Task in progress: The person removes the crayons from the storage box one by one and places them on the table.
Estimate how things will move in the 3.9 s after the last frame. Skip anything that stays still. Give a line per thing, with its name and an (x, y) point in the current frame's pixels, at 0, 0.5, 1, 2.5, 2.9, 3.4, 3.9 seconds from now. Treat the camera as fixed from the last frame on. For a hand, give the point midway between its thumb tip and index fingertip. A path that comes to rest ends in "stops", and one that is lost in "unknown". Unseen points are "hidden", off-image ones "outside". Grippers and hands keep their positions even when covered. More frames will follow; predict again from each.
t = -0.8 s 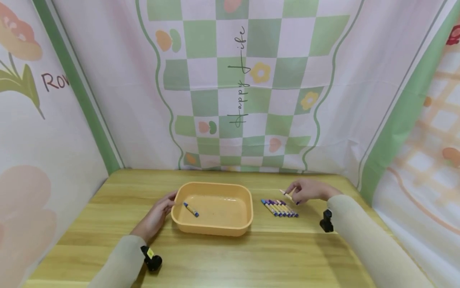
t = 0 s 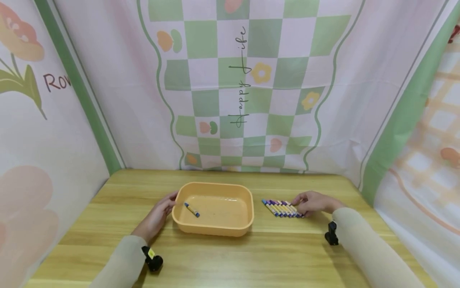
blue crayon with yellow wrapper: (192, 210) (192, 210) (192, 210) (196, 205) (213, 192) (244, 187) (278, 197)
right hand: (306, 208) (285, 191) (243, 182) (207, 206) (222, 192) (255, 188) (290, 198)

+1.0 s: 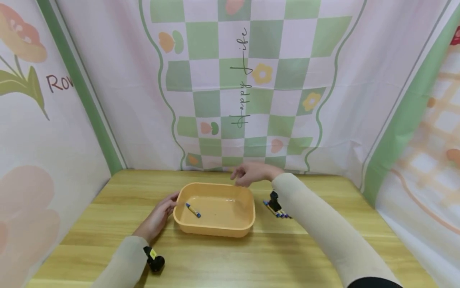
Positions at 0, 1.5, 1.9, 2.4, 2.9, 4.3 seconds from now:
blue crayon with yellow wrapper: (193, 210) (197, 205) (214, 193) (245, 187) (279, 198) (301, 210)
right hand: (244, 182) (208, 206) (223, 193) (256, 189) (291, 199) (312, 210)

